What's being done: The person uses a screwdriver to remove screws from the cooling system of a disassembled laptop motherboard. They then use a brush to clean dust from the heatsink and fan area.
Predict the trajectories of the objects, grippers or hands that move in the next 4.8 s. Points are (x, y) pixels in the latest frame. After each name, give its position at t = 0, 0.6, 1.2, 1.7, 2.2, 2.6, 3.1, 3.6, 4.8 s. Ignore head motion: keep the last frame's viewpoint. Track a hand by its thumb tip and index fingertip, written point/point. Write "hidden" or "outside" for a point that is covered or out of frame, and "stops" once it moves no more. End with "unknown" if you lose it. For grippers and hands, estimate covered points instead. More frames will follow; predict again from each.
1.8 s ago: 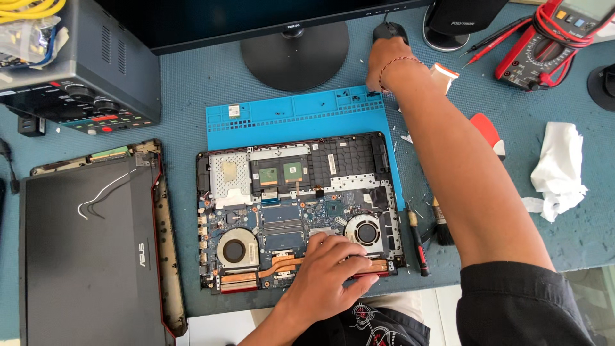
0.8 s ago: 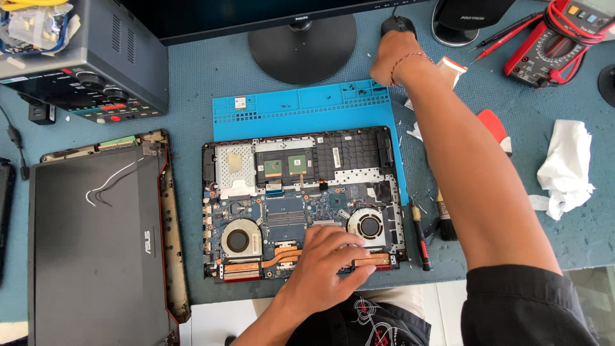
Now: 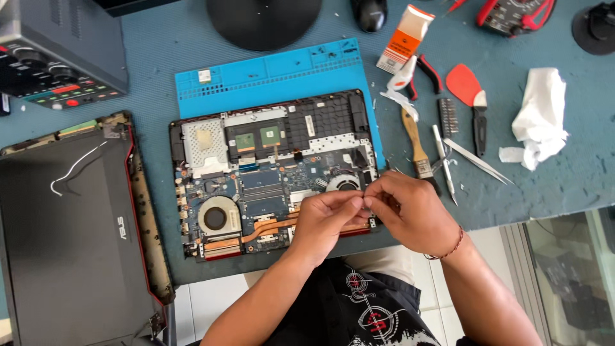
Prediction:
left hand: (359, 202)/(363, 194) (389, 222)/(387, 216) (370, 224)/(366, 215) (347, 236)/(344, 232) (344, 233)/(340, 227) (348, 237)/(342, 229) (360, 222)/(355, 211) (369, 221)/(363, 210) (347, 221)/(348, 211)
right hand: (370, 198)/(370, 203) (398, 176)/(402, 177) (404, 173)/(405, 180) (356, 36)/(364, 18) (362, 50)/(362, 31) (373, 51)/(373, 50) (350, 42)/(356, 47) (364, 79)/(359, 82) (354, 39)/(349, 28)

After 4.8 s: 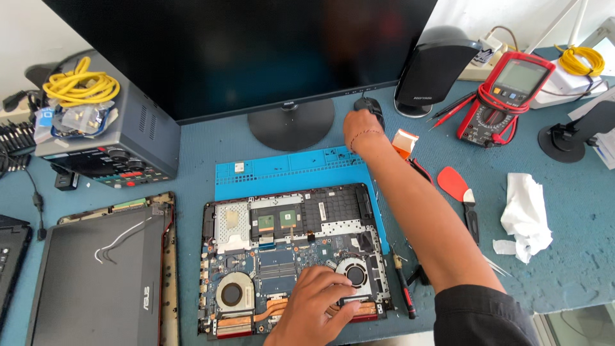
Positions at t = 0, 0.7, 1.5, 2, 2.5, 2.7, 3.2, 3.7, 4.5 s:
left hand: (355, 303)/(356, 293) (354, 307)/(354, 297) (352, 309)/(351, 301) (356, 311)/(357, 306) (366, 294)/(363, 286) (398, 308)/(391, 292) (401, 319)/(404, 288) (373, 330)/(370, 312) (370, 311)/(371, 306)
right hand: (360, 143)/(356, 134) (364, 154)/(363, 149) (370, 155)/(365, 145) (360, 150)/(361, 146) (392, 254)/(388, 255) (407, 264)/(406, 264) (407, 261)/(405, 267) (364, 145)/(362, 143) (385, 220)/(387, 225)

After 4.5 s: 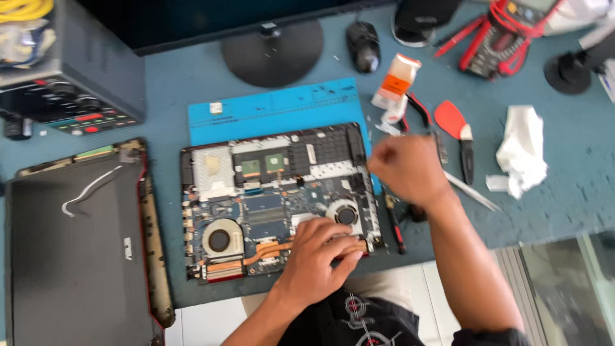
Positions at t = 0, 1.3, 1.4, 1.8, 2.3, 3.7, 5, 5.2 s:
black and red screwdriver: (395, 222) (396, 220) (395, 223) (354, 242) (327, 241) (343, 256) (332, 252) (344, 236)
left hand: (360, 249)/(361, 245) (357, 249)/(357, 240) (357, 241)/(359, 230) (341, 242)/(332, 232) (322, 239)/(320, 235) (302, 243)/(301, 226) (300, 239)/(296, 230) (303, 243)/(298, 233)
right hand: (377, 159)/(379, 165) (390, 216)/(398, 215) (384, 218)/(394, 218) (345, 234)/(352, 235) (334, 236)/(333, 244) (338, 258)/(340, 250) (339, 259)/(335, 241) (359, 236)/(368, 218)

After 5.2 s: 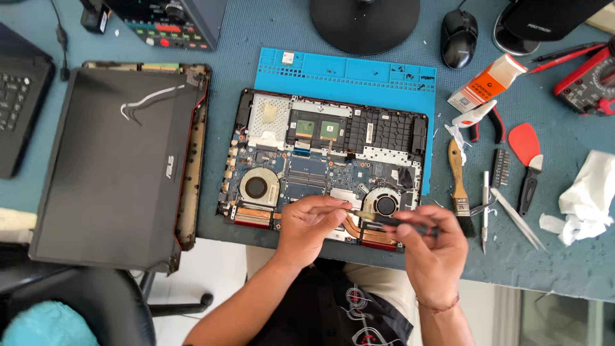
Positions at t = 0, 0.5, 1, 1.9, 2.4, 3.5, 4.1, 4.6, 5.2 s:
black and red screwdriver: (392, 222) (391, 182) (381, 180) (372, 182) (370, 183) (367, 185) (367, 186) hidden hidden
left hand: (344, 216)/(341, 205) (363, 228)/(359, 211) (368, 237)/(364, 212) (375, 240)/(367, 209) stops
right hand: (403, 228)/(418, 213) (387, 183)/(394, 158) (375, 180)/(373, 156) (383, 186)/(385, 177) (378, 181)/(387, 176) (379, 193)/(382, 179) (380, 187)/(387, 165) (371, 201)/(370, 175) (373, 190)/(381, 171)

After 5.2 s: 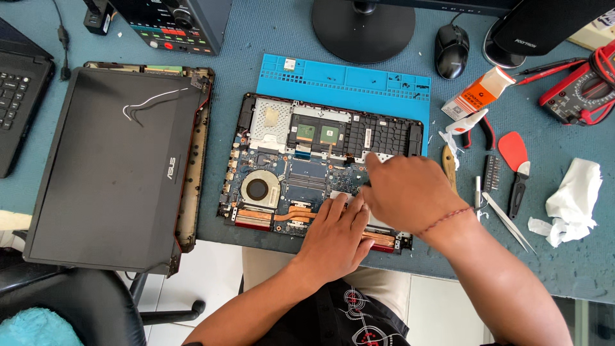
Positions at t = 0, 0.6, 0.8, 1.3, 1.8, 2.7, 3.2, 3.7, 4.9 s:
black and red screwdriver: hidden (367, 187) (367, 187) hidden hidden hidden hidden hidden (394, 206)
left hand: (372, 240)/(366, 210) (372, 241)/(365, 211) (372, 241)/(366, 210) (372, 240)/(366, 210) (372, 240)/(366, 210) (372, 240)/(366, 211) (372, 241)/(366, 210) (372, 240)/(366, 210) (353, 216)/(350, 194)
right hand: (372, 191)/(379, 172) (375, 179)/(388, 173) (375, 194)/(378, 179) (377, 187)/(384, 179) (377, 185)/(387, 177) (372, 188)/(384, 171) (376, 192)/(382, 175) (376, 186)/(386, 176) (407, 209)/(401, 205)

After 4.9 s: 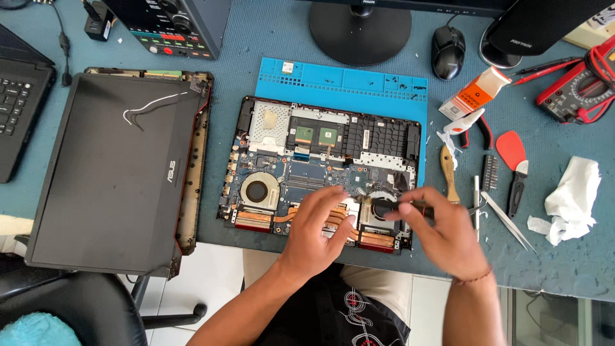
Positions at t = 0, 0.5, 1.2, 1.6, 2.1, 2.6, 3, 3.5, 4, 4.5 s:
black and red screwdriver: (392, 206) (390, 227) (388, 235) (388, 237) (409, 244) (415, 253) (422, 266) (417, 264) (404, 263) (403, 259)
left hand: (352, 217)/(348, 195) (360, 224)/(357, 213) (352, 229)/(354, 227) (355, 234)/(356, 235) (349, 232)/(350, 229) (363, 241)/(363, 241) (370, 255)/(370, 254) (364, 253)/(364, 250) (352, 246)/(353, 241) (354, 242)/(351, 237)
right hand: (405, 209)/(399, 204) (403, 230)/(396, 226) (400, 240)/(396, 233) (401, 240)/(396, 237) (431, 247)/(421, 242) (432, 257)/(426, 251) (439, 271)/(434, 263) (433, 267)/(427, 262) (424, 270)/(417, 263) (421, 266)/(416, 259)

